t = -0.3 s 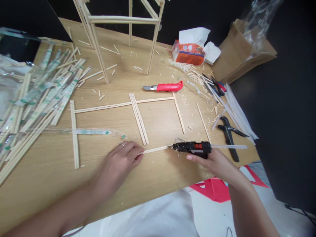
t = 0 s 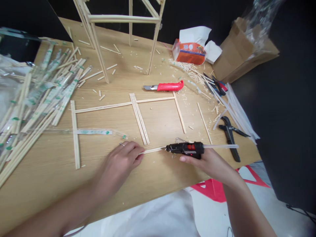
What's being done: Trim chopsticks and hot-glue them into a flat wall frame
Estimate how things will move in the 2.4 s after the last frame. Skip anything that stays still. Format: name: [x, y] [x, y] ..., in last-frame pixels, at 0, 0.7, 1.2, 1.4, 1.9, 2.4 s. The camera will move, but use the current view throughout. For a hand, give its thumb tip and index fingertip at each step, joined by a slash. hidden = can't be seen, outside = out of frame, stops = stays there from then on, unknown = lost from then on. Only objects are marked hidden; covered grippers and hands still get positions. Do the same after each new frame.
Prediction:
black hot glue gun: [188, 148] [193, 148] [193, 148] [187, 149] [206, 146] [196, 148]
right hand: [182, 157]/[176, 147] [187, 156]/[181, 147] [187, 156]/[181, 147] [182, 157]/[175, 147] [197, 154]/[192, 148] [190, 155]/[184, 146]

